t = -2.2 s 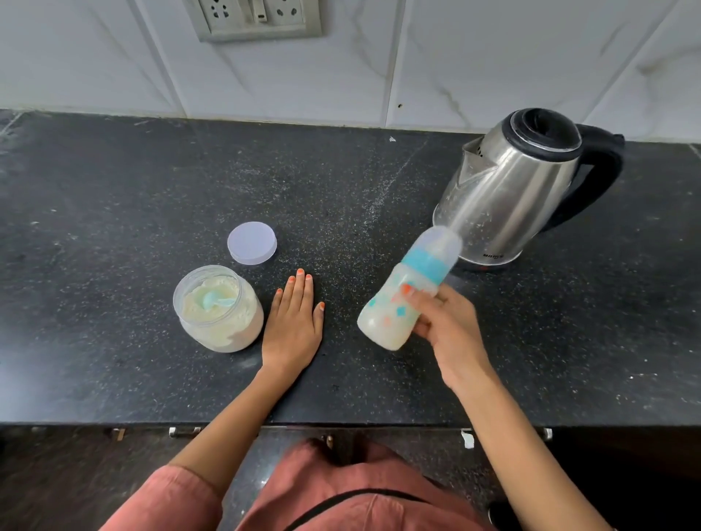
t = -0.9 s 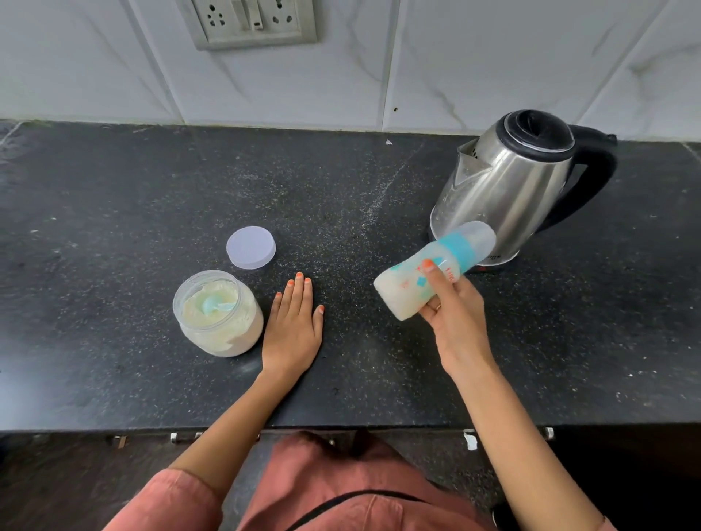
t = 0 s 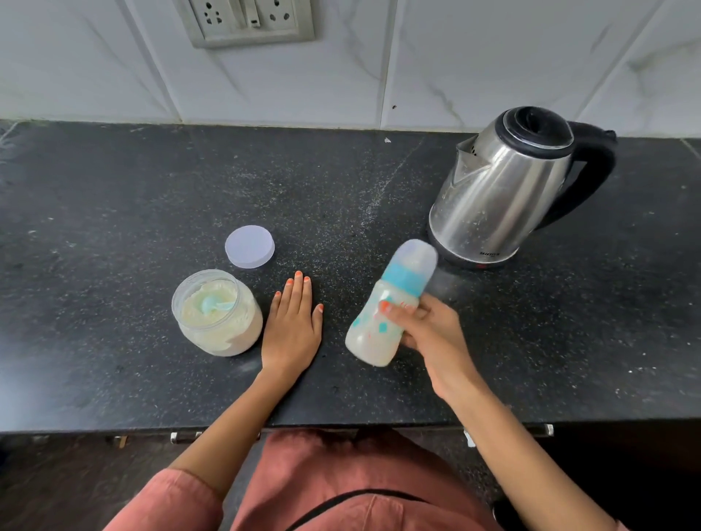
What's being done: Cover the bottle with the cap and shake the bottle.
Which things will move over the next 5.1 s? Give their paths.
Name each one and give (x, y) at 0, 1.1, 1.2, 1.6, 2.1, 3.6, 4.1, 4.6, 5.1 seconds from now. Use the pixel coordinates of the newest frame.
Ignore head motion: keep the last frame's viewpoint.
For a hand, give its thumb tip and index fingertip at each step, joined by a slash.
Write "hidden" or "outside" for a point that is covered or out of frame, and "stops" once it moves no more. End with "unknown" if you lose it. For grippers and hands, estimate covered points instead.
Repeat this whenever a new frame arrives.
baby bottle with blue collar and clear cap: (392, 303) (414, 281) (396, 295) (402, 291) (432, 259) (439, 259) (414, 278) (398, 301) (444, 264)
right hand: (380, 304)/(386, 291) (409, 274)/(409, 266) (391, 296)/(392, 281) (400, 293)/(397, 275) (428, 252)/(424, 246) (435, 247)/(433, 241) (409, 266)/(408, 261) (390, 299)/(394, 286) (437, 254)/(437, 248)

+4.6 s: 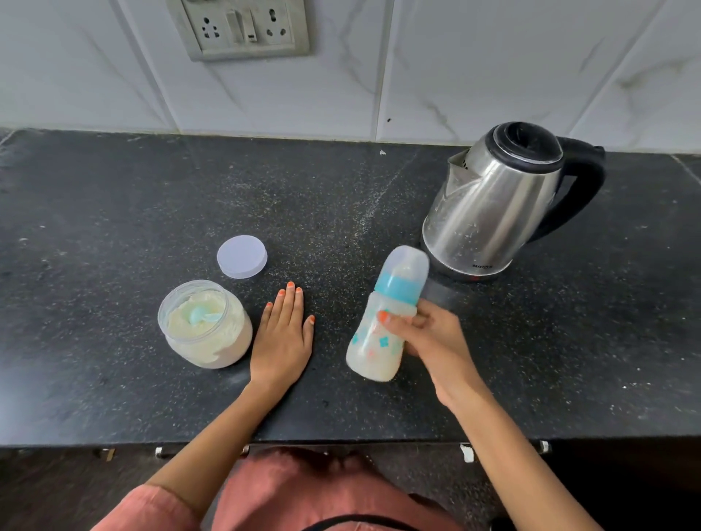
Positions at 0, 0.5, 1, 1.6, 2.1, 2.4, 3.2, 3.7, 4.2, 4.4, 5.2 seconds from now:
baby bottle with blue collar and clear cap: (388, 314) (434, 277) (408, 292) (428, 282) (412, 294) (438, 278) (418, 286) (392, 308) (452, 266) (398, 302) (404, 297)
right hand: (379, 313)/(384, 298) (428, 267)/(428, 260) (400, 283)/(402, 275) (424, 276)/(425, 266) (401, 290)/(405, 277) (431, 269)/(434, 262) (408, 280)/(411, 269) (383, 308)/(389, 293) (442, 259)/(445, 253) (388, 300)/(394, 285) (398, 294)/(401, 281)

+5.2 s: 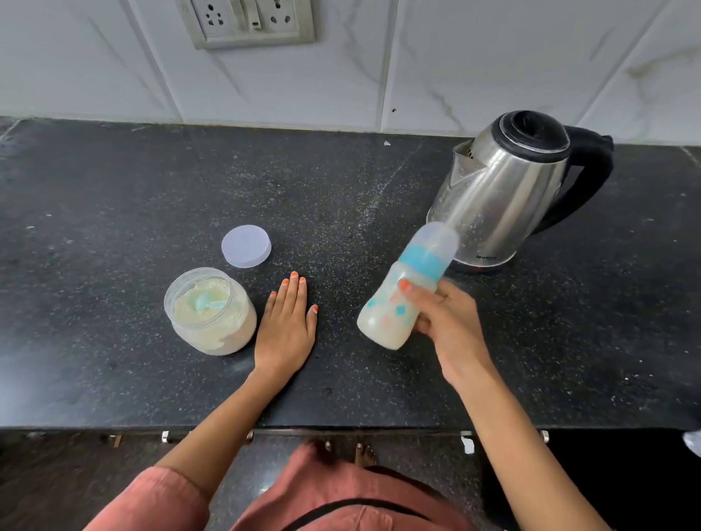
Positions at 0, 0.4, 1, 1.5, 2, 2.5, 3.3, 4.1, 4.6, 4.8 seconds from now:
baby bottle with blue collar and clear cap: (407, 286) (430, 272) (398, 290) (440, 272) (395, 296) (411, 290) (447, 265) (447, 269) (390, 305) (425, 283)
right hand: (401, 283)/(404, 270) (424, 264)/(426, 255) (386, 295)/(395, 273) (437, 262)/(433, 255) (392, 292)/(387, 277) (407, 287)/(407, 273) (446, 255)/(442, 247) (436, 262)/(439, 253) (379, 312)/(385, 291) (415, 282)/(418, 267)

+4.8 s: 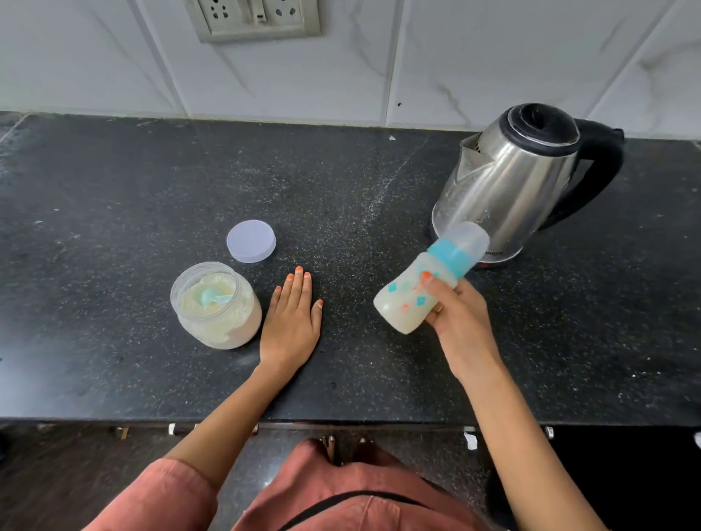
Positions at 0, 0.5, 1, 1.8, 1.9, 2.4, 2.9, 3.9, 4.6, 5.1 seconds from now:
baby bottle with blue collar and clear cap: (430, 278) (441, 289) (427, 275) (449, 267) (458, 269) (402, 294) (446, 271) (437, 274) (442, 266) (420, 275)
right hand: (421, 276)/(424, 261) (465, 265)/(431, 262) (398, 295)/(423, 261) (448, 258)/(443, 250) (459, 256)/(452, 249) (400, 292)/(396, 281) (433, 262)/(436, 254) (428, 266)/(431, 258) (436, 257)/(436, 251) (401, 279)/(416, 261)

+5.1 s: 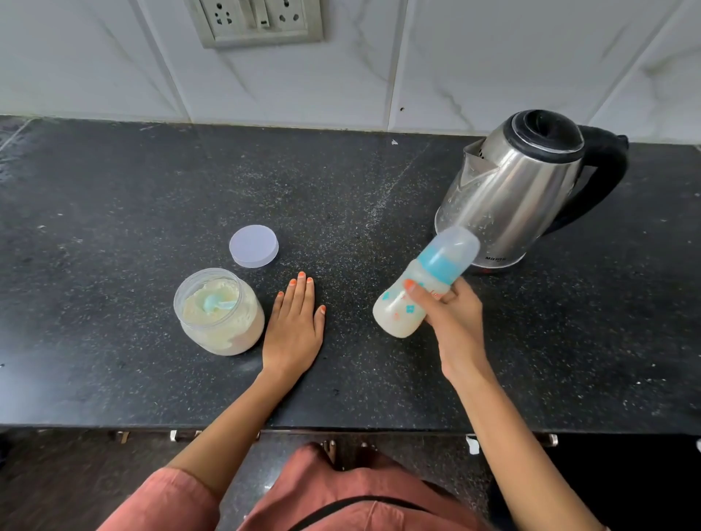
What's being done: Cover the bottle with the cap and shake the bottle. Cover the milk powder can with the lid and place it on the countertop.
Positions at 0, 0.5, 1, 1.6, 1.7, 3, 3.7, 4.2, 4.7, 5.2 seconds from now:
baby bottle with blue collar and clear cap: (425, 282) (396, 240) (382, 211) (379, 209) (379, 210) (369, 212) stops
clear milk powder jar: (220, 313) (220, 313) (220, 313) (220, 313) (220, 313) (220, 313) (220, 309) (210, 309) (210, 317) (205, 318)
round lavender lid: (254, 245) (254, 245) (254, 245) (254, 245) (254, 245) (252, 245) (256, 244) (225, 247) (214, 298) (214, 295)
left hand: (319, 303)/(306, 273) (319, 304)/(307, 273) (319, 304)/(307, 273) (319, 304)/(307, 272) (319, 304)/(307, 272) (199, 297)/(196, 243) (229, 346)/(217, 272) (225, 340)/(213, 272) (227, 346)/(212, 273) (221, 342)/(210, 273)
right hand: (405, 286)/(420, 267) (371, 252)/(398, 230) (361, 224)/(390, 201) (354, 229)/(387, 200) (361, 235)/(389, 206) (258, 243)/(263, 229) (238, 261)/(248, 222) (192, 267)/(197, 216) (188, 326)/(180, 269) (184, 333)/(195, 259)

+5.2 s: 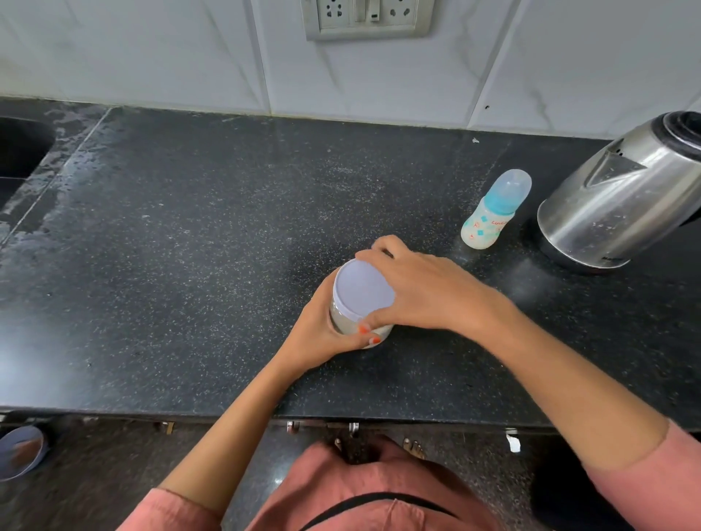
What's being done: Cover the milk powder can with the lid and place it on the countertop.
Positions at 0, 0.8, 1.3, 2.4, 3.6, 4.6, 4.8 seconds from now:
left hand: (380, 336)/(357, 267) (379, 336)/(355, 263) (380, 336)/(360, 269) (381, 336)/(359, 265) (383, 335)/(364, 275) (368, 346)/(349, 272) (364, 345)/(349, 275)
right hand: (355, 326)/(350, 253) (350, 319)/(348, 249) (354, 317)/(330, 257) (351, 318)/(331, 253) (369, 324)/(328, 271) (373, 354)/(375, 281) (371, 350)/(377, 281)

